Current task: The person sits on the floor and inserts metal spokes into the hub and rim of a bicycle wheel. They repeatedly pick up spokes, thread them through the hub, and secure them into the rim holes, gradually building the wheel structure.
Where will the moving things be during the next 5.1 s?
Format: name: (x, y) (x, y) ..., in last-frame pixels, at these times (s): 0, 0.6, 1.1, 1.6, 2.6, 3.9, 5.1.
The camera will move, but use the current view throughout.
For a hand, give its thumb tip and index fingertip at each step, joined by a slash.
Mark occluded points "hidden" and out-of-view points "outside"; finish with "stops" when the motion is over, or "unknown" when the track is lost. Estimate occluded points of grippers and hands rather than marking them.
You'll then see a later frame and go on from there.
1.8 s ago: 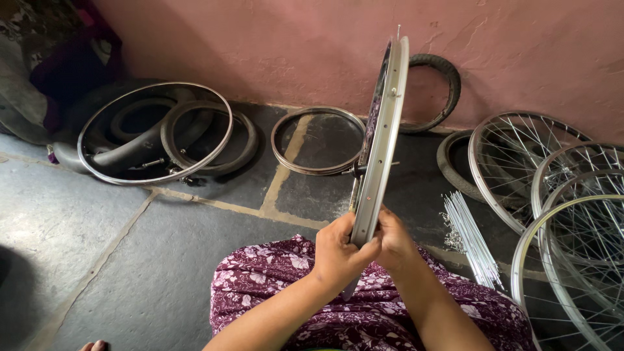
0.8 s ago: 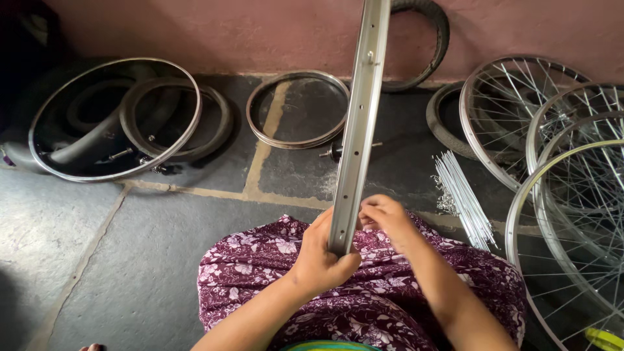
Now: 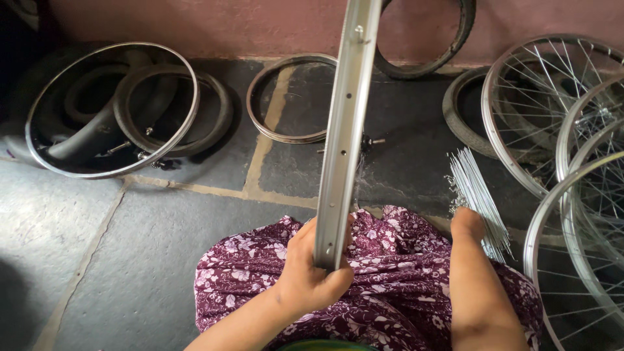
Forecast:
partly laced silver bicycle wheel with black hub: (347, 122) (361, 146) (367, 172) (358, 173) (365, 165) (350, 154) (350, 100)
left hand: (340, 264)/(346, 235) (350, 281)/(351, 254) (362, 298)/(360, 269) (352, 298)/(351, 263) (358, 296)/(352, 263) (338, 303)/(338, 275) (342, 220)/(336, 207)
right hand: (459, 208)/(459, 212) (409, 219)/(406, 209) (337, 317)/(337, 308) (324, 312)/(328, 295) (330, 314)/(327, 300) (395, 208)/(396, 202) (360, 195)/(360, 204)

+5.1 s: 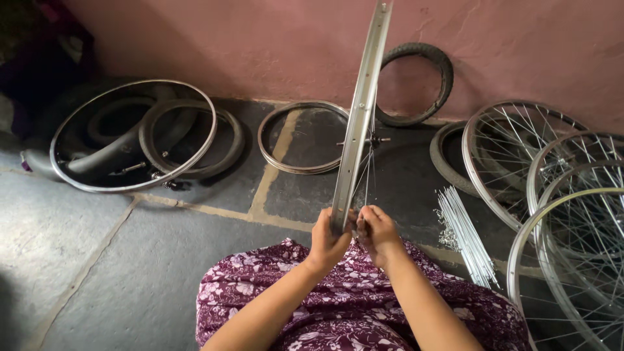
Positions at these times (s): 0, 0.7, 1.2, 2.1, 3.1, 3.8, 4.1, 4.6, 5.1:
partly laced silver bicycle wheel with black hub: (359, 127) (373, 153) (379, 158) (374, 159) (374, 158) (350, 144) (351, 143) (369, 147) (378, 159)
left hand: (349, 225)/(345, 211) (364, 255)/(361, 232) (363, 257)/(353, 247) (366, 259)/(350, 246) (350, 273)/(358, 243) (354, 240)/(354, 230) (354, 247)/(356, 224) (365, 250)/(362, 232) (371, 259)/(373, 233)
right hand: (363, 207)/(363, 215) (385, 212)/(377, 221) (368, 218)/(359, 220) (369, 217)/(362, 222) (378, 250)/(377, 246) (454, 251)/(457, 244) (462, 239)/(467, 237) (393, 241)/(395, 231) (367, 251)/(358, 239)

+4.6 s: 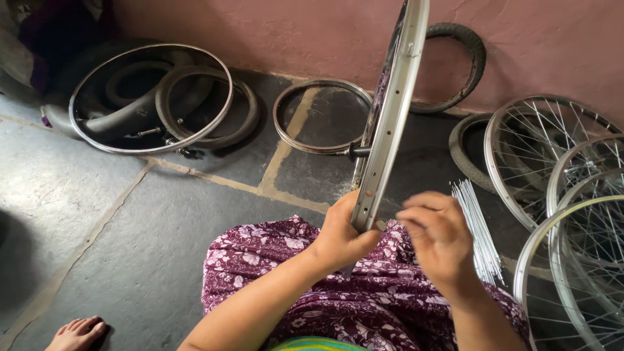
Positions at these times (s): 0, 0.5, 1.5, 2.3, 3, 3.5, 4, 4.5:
partly laced silver bicycle wheel with black hub: (390, 125) (399, 137) (385, 135) (379, 134) (384, 136) (387, 136) (394, 136) (381, 136)
left hand: (374, 230)/(373, 211) (379, 239)/(384, 213) (373, 236)/(374, 207) (368, 237)/(374, 210) (375, 239)/(374, 213) (377, 242)/(376, 215) (381, 249)/(378, 228) (361, 255)/(363, 239)
right hand: (404, 222)/(408, 213) (378, 228)/(370, 216) (368, 237)/(351, 228) (362, 241)/(349, 227) (359, 242)/(354, 232) (350, 244)/(353, 233) (357, 247)/(355, 242) (409, 210)/(413, 207)

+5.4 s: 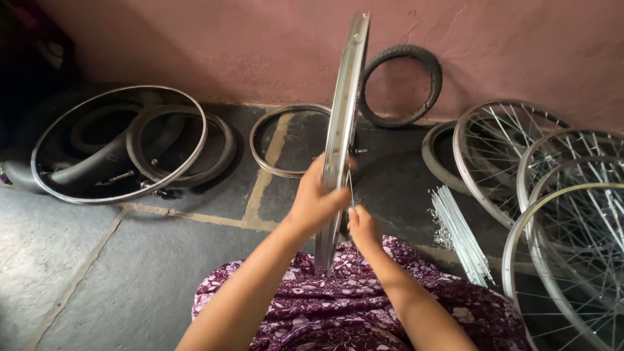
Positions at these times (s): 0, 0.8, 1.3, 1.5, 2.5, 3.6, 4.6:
partly laced silver bicycle wheel with black hub: (340, 137) (376, 152) (366, 173) (369, 170) (368, 171) (370, 170) (368, 157)
left hand: (346, 185)/(343, 161) (376, 225)/(366, 210) (383, 256)/(365, 235) (380, 258)/(367, 237) (376, 259)/(365, 240) (378, 260)/(364, 246) (367, 278)/(373, 239)
right hand: (351, 209)/(352, 216) (399, 215)/(384, 211) (388, 215)/(377, 219) (379, 212)/(371, 217) (358, 236)/(368, 218) (353, 244)/(360, 224) (463, 242)/(461, 237)

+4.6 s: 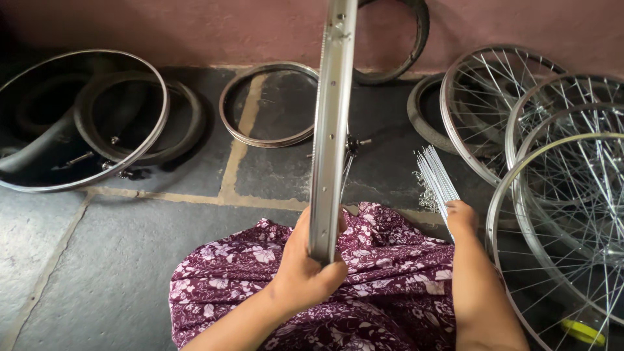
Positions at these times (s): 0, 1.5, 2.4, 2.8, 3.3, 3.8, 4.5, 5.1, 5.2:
partly laced silver bicycle wheel with black hub: (331, 127) (333, 137) (334, 142) (342, 144) (350, 146) (348, 144) stops
left hand: (335, 262)/(340, 220) (348, 237)/(342, 201) (353, 241)/(340, 207) (356, 249)/(346, 217) (357, 254)/(348, 223) (355, 255)/(346, 213) stops
right hand: (446, 204)/(445, 198) (329, 237)/(328, 229) (328, 244)/(316, 231) (337, 249)/(326, 239) (342, 254)/(333, 241) (338, 262)/(327, 252) (326, 254)/(331, 246) (325, 255)/(329, 248) (329, 264)/(326, 249)

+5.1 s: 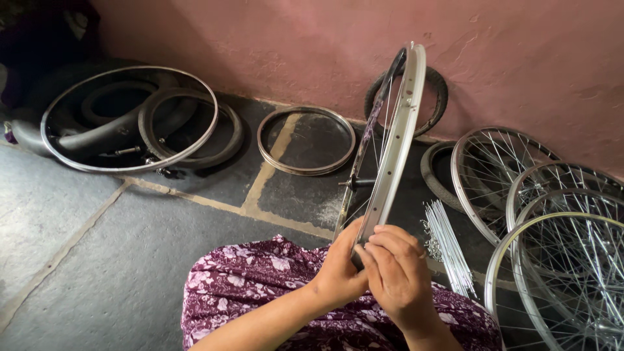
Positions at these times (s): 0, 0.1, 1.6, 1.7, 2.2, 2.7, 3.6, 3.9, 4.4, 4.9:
partly laced silver bicycle wheel with black hub: (388, 164) (386, 163) (375, 166) (377, 166) (375, 166) (371, 160) (346, 159) (356, 155) (361, 152) (335, 165)
left hand: (377, 259)/(376, 218) (377, 262)/(374, 221) (370, 259)/(372, 221) (371, 256)/(371, 219) (373, 257)/(370, 217) (368, 261)/(367, 221) (320, 253)/(329, 211) (349, 235)/(336, 189) (341, 178)/(335, 154) (366, 189)/(360, 186)
right hand: (358, 249)/(365, 241) (360, 257)/(362, 241) (347, 253)/(353, 243) (345, 251)/(352, 242) (346, 250)/(353, 243) (344, 258)/(349, 242) (353, 225)/(359, 197) (362, 233)/(365, 208) (339, 270)/(328, 243) (326, 284)/(317, 280)

